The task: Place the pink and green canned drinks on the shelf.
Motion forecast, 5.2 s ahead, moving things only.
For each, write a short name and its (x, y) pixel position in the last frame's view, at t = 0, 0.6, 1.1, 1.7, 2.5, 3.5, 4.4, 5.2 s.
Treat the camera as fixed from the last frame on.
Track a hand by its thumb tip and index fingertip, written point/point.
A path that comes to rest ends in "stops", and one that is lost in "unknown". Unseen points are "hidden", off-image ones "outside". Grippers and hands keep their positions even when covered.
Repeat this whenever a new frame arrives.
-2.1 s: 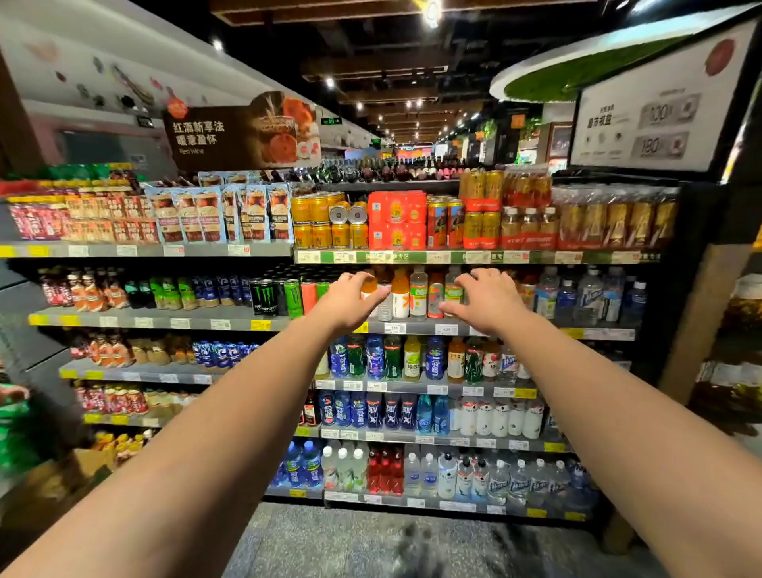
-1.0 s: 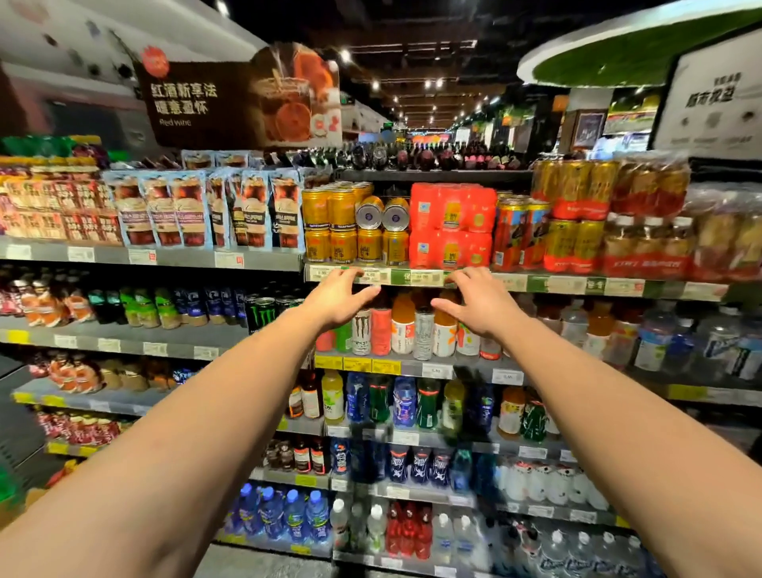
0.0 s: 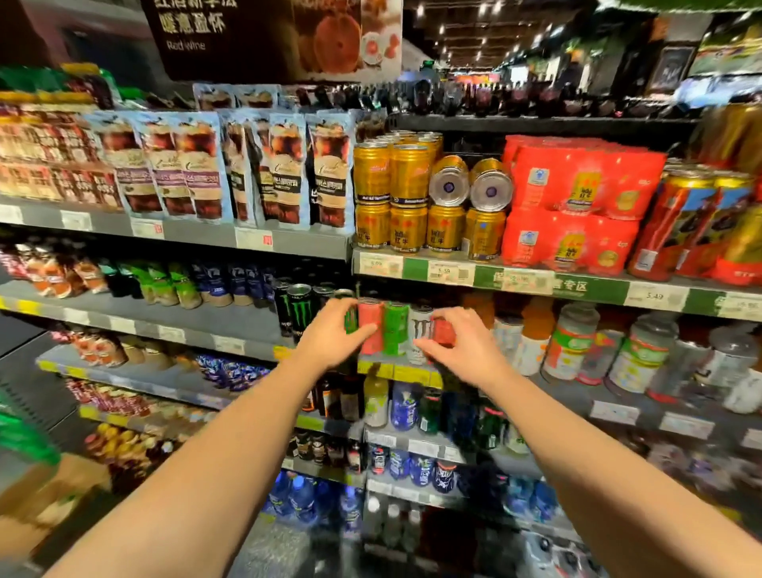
pink can: (370, 327) (370, 327) (369, 316) (362, 326) (303, 331) (371, 335) (367, 325) (415, 323)
green can: (395, 328) (395, 328) (388, 315) (389, 328) (365, 316) (372, 314) stops
white Monster can: (420, 333) (420, 333) (420, 333) (420, 333) (420, 333) (417, 331) (416, 332) (485, 352)
left hand: (375, 326)/(357, 305) (362, 336)/(355, 310) (369, 325)/(364, 310) (373, 335)/(363, 316) (295, 316)/(287, 317) (382, 330)/(362, 318) (385, 323)/(366, 314) (429, 327)/(418, 314)
right hand: (414, 343)/(432, 324) (373, 331)/(397, 314) (382, 329)/(394, 312) (373, 336)/(389, 319) (355, 309)/(379, 298) (415, 331)/(422, 322) (397, 330)/(423, 314) (479, 346)/(500, 338)

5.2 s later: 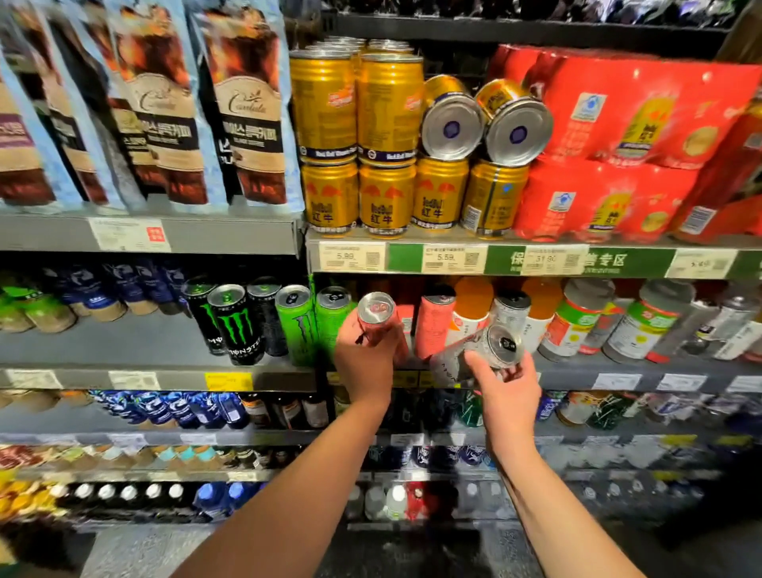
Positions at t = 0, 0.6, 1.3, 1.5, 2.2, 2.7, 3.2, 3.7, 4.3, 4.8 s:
pink can: (381, 324) (357, 317) (352, 323) stops
white Monster can: (476, 355) (476, 358) (491, 372) (501, 375) (469, 336) (424, 322) (422, 314) (421, 324) stops
pink can: (435, 321) (435, 321) (435, 321) (421, 319) (392, 320) (384, 319) stops
silver can: (510, 315) (510, 315) (510, 315) (510, 315) (510, 315) (510, 315) (510, 315) (491, 323) (493, 330) (556, 347)
left hand: (400, 330)/(385, 317) (381, 315)/(346, 309) (427, 323)/(400, 312) (444, 328)/(403, 309) (413, 330)/(378, 316) (404, 326)/(378, 323) (400, 326)/(359, 314) (400, 341)/(371, 339) (461, 345)/(433, 338) (491, 336)/(446, 319)
right hand: (471, 354)/(498, 341) (471, 356)/(487, 334) (488, 370)/(500, 350) (498, 373)/(509, 352) (451, 343)/(474, 320) (406, 324)/(429, 311) (406, 316)/(432, 316) (469, 318)/(505, 311) (479, 330)/(509, 309) (552, 353)/(577, 332)

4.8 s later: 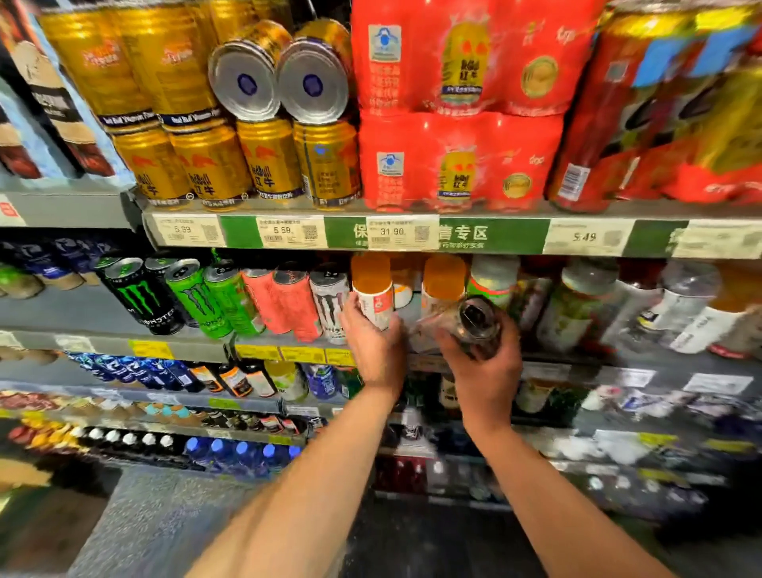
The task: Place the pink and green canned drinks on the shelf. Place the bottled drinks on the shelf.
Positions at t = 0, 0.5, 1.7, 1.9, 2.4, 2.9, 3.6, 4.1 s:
silver can: (458, 325) (521, 361) (430, 325) (392, 315) (370, 297) (370, 298) (367, 306) (367, 306)
orange drink bottle: (374, 290) (379, 288) (407, 290) stops
left hand: (401, 313)/(362, 294) (399, 306)/(357, 291) (351, 300)/(328, 287) (339, 300)/(325, 272) (327, 299)/(323, 274) (331, 306)/(313, 271) (497, 319)/(473, 287) (502, 319)/(475, 292)
right hand: (437, 332)/(475, 310) (519, 365)/(550, 344) (411, 331)/(449, 305) (369, 320)/(403, 294) (338, 295)/(369, 287) (347, 305)/(379, 305) (515, 310)/(533, 306) (529, 319)/(538, 308)

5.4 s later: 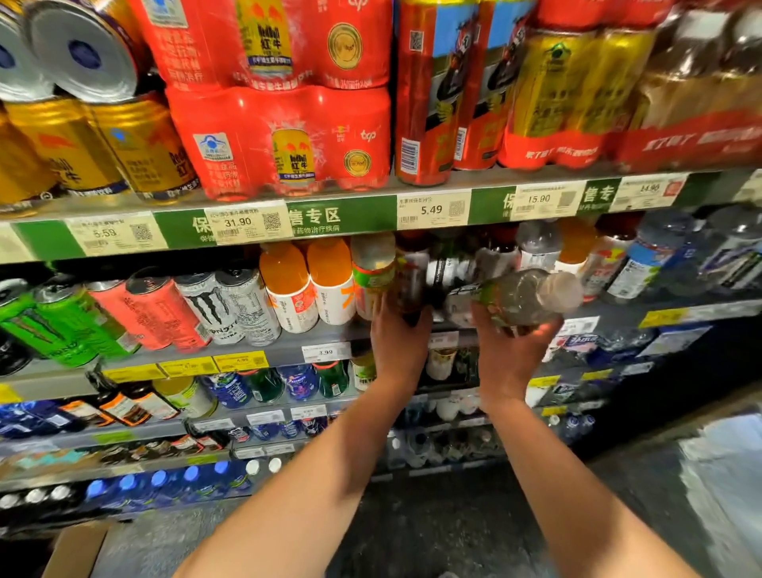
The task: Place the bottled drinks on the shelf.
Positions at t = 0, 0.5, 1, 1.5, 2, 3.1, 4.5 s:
clear bottle with green label: (514, 299) (579, 295) (599, 291) (597, 299) (577, 296) (419, 265) (412, 278)
red bottle with grey label: (411, 277) (411, 271) (418, 265) (422, 265) (454, 272) stops
left hand: (428, 303)/(405, 282) (443, 295)/(397, 274) (445, 281)/(403, 272) (449, 281)/(407, 269) (472, 296)/(434, 274) (376, 294)/(360, 286) (441, 286)/(401, 278)
right hand: (471, 299)/(540, 292) (547, 310)/(596, 286) (581, 310)/(604, 278) (583, 317)/(601, 285) (561, 316)/(585, 280) (396, 276)/(443, 260) (516, 263)/(551, 252)

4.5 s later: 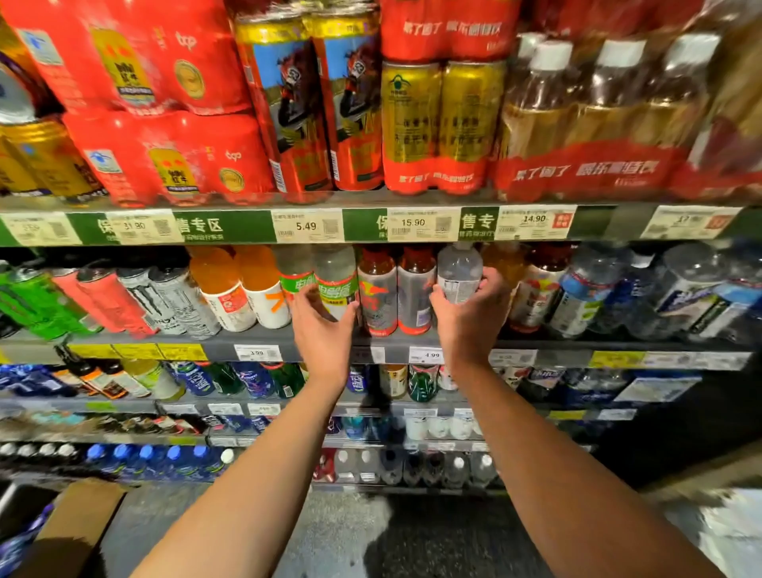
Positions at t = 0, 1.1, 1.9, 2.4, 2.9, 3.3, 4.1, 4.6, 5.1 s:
clear bottle with dark blue and white label: (458, 277) (458, 290) (619, 339) outside outside outside outside outside (726, 285)
cloudy bottle with light blue label: hidden hidden (733, 283) (733, 283) (733, 283) (741, 275) outside (700, 334) (658, 333)
left hand: (357, 300)/(319, 289) (351, 308)/(320, 289) (497, 332)/(477, 315) (721, 345)/(698, 314) outside/(717, 255) outside/(727, 265) outside/(761, 290) (732, 344)/(678, 305) (686, 341)/(623, 307)
right hand: (432, 284)/(475, 277) (419, 301)/(476, 289) (588, 340)/(651, 329) outside outside outside outside (752, 305)/outside (702, 304)/(753, 284)

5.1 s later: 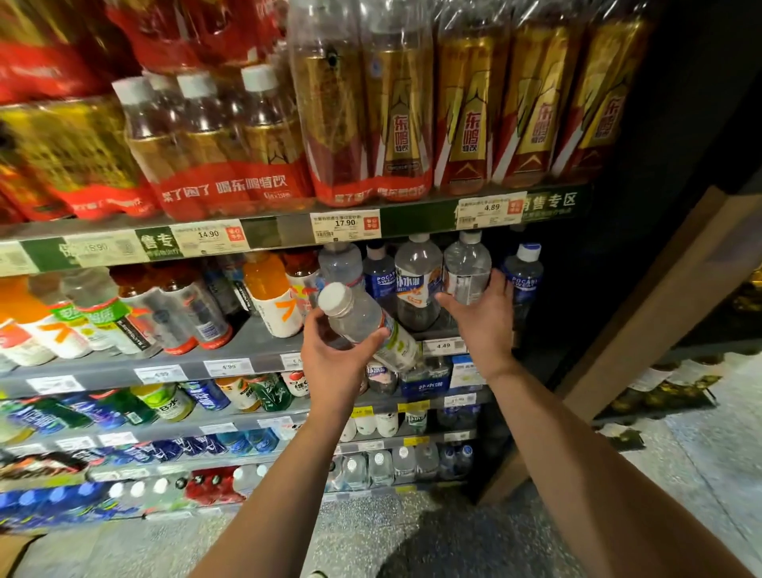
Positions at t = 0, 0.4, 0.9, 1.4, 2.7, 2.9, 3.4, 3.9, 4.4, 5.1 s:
cloudy bottle with light blue label: (370, 327) (322, 328) (212, 330) (225, 308) (204, 303) (204, 303) (204, 303) (204, 303) (204, 303) (231, 299)
orange drink bottle: (273, 294) (273, 294) (273, 294) (273, 294) (273, 294) (273, 294) (271, 288) (268, 303) (267, 320) (352, 348)
left hand: (386, 332)/(340, 306) (341, 344)/(299, 319) (199, 360)/(167, 320) (127, 327)/(112, 307) (76, 336)/(52, 320) (107, 331)/(86, 314) (120, 323)/(100, 308) (114, 335)/(98, 319) (150, 333)/(135, 316) (255, 323)/(222, 317)
right hand: (438, 294)/(488, 270) (328, 366)/(340, 315) (190, 373)/(218, 322) (189, 330)/(227, 302) (137, 325)/(159, 317) (212, 308)/(251, 295) (252, 297)/(262, 286) (236, 314)/(271, 283) (218, 328)/(266, 313) (316, 349)/(362, 333)

